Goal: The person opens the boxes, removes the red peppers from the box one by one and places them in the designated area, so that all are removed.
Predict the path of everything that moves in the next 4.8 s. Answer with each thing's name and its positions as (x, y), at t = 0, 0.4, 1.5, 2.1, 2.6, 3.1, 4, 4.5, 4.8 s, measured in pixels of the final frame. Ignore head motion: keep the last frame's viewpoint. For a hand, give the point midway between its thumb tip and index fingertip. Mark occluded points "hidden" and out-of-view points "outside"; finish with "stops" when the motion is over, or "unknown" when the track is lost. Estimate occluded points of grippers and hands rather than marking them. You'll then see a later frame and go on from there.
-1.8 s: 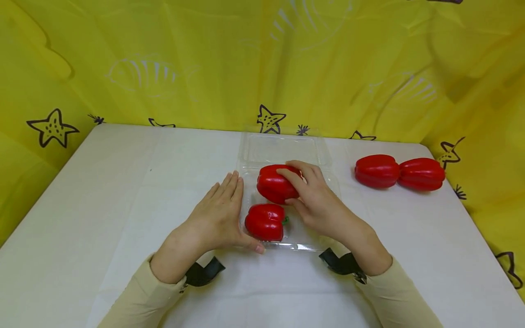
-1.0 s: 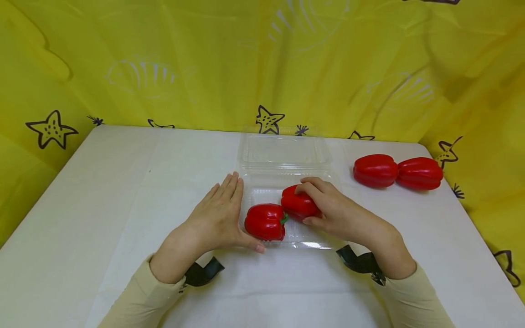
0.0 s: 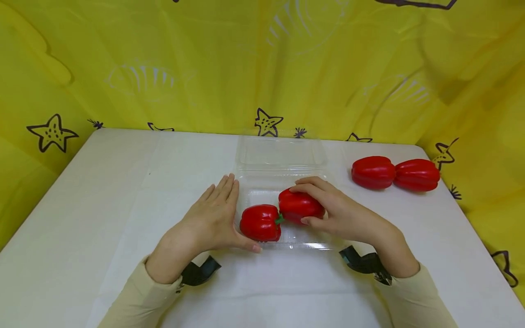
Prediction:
large red bell pepper: (301, 205) (323, 200) (376, 183) (383, 186) (387, 194) (388, 199) stops
right hand: (302, 207) (324, 201) (380, 188) (381, 188) (382, 197) (383, 204) (382, 195) (355, 192) (332, 192)

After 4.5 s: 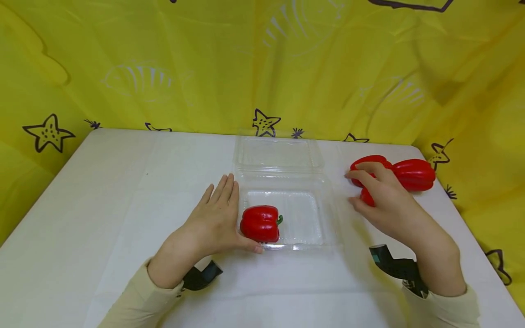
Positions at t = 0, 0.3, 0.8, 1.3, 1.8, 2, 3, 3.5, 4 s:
red bell pepper with green stem: (260, 224) (260, 224) (260, 224) (260, 224) (260, 224) (260, 224) (284, 215) (288, 213) (304, 204)
right hand: (352, 192) (329, 192) (296, 208) (274, 226) (264, 226) (264, 225) (287, 214) (285, 215) (302, 207)

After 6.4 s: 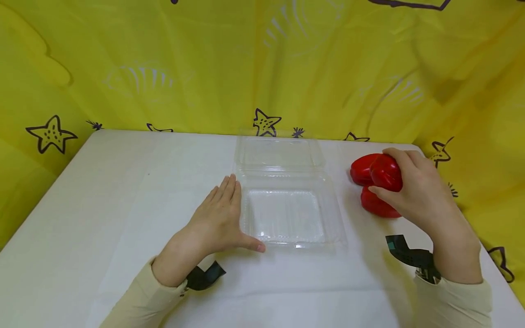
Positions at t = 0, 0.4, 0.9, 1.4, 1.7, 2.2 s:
red bell pepper with green stem: (389, 173) (420, 179) (431, 187) (428, 196) stops
right hand: (385, 175) (418, 178) (431, 186) (427, 197) stops

